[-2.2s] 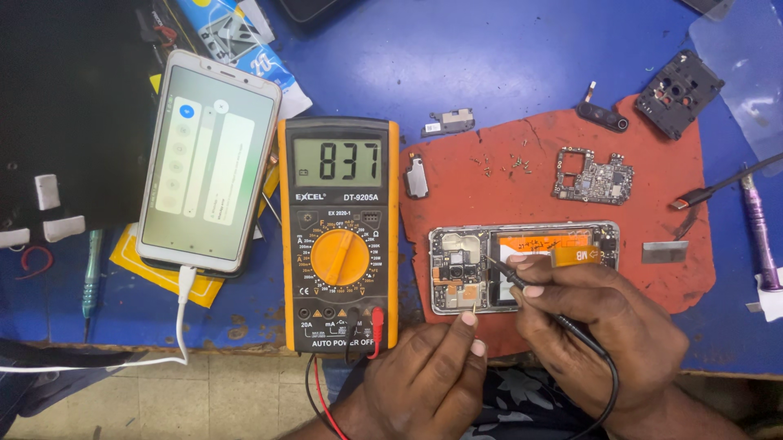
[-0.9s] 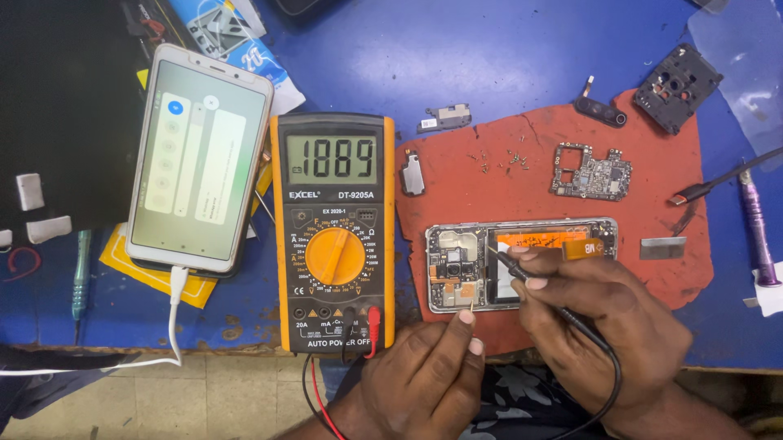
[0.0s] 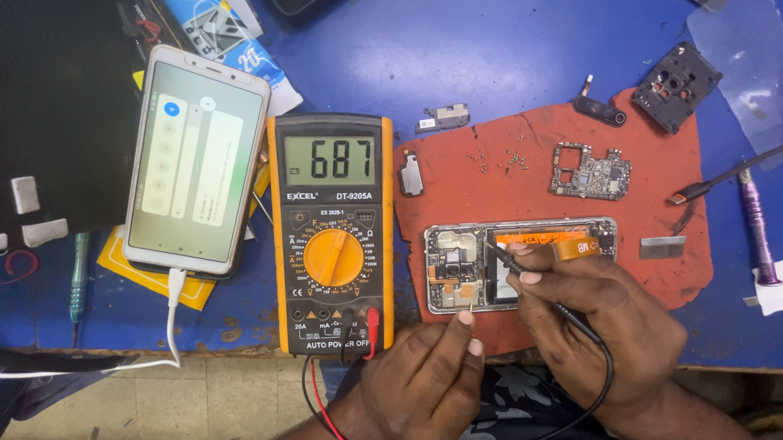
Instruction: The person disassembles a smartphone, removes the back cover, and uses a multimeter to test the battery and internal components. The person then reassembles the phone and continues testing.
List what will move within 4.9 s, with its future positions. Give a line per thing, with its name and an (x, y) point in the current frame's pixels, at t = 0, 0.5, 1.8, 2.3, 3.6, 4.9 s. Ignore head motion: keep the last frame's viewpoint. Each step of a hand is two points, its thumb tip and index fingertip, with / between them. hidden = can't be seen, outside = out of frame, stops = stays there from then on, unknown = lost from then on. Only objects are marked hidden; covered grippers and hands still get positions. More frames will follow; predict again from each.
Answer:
black multimeter probe: (537, 287) (539, 290) (475, 419) hidden hidden hidden
red multimeter probe: (470, 308) (469, 309) (469, 363) hidden hidden hidden
opened smartphone with exposed battery: (520, 264) (520, 264) (520, 264) (520, 264) (509, 278) (512, 292)
purple-handled brush: hidden hidden outside outside (586, 275) (616, 144)
left hand: (478, 349)/(467, 347) (478, 347)/(468, 345) (482, 436)/(469, 381) (428, 425)/(407, 424) (491, 349)/(515, 309) (519, 354)/(524, 317)
right hand: (523, 279)/(541, 275) (525, 282)/(544, 276) (512, 413)/(518, 388) outside (606, 287)/(603, 250) (552, 233)/(534, 209)

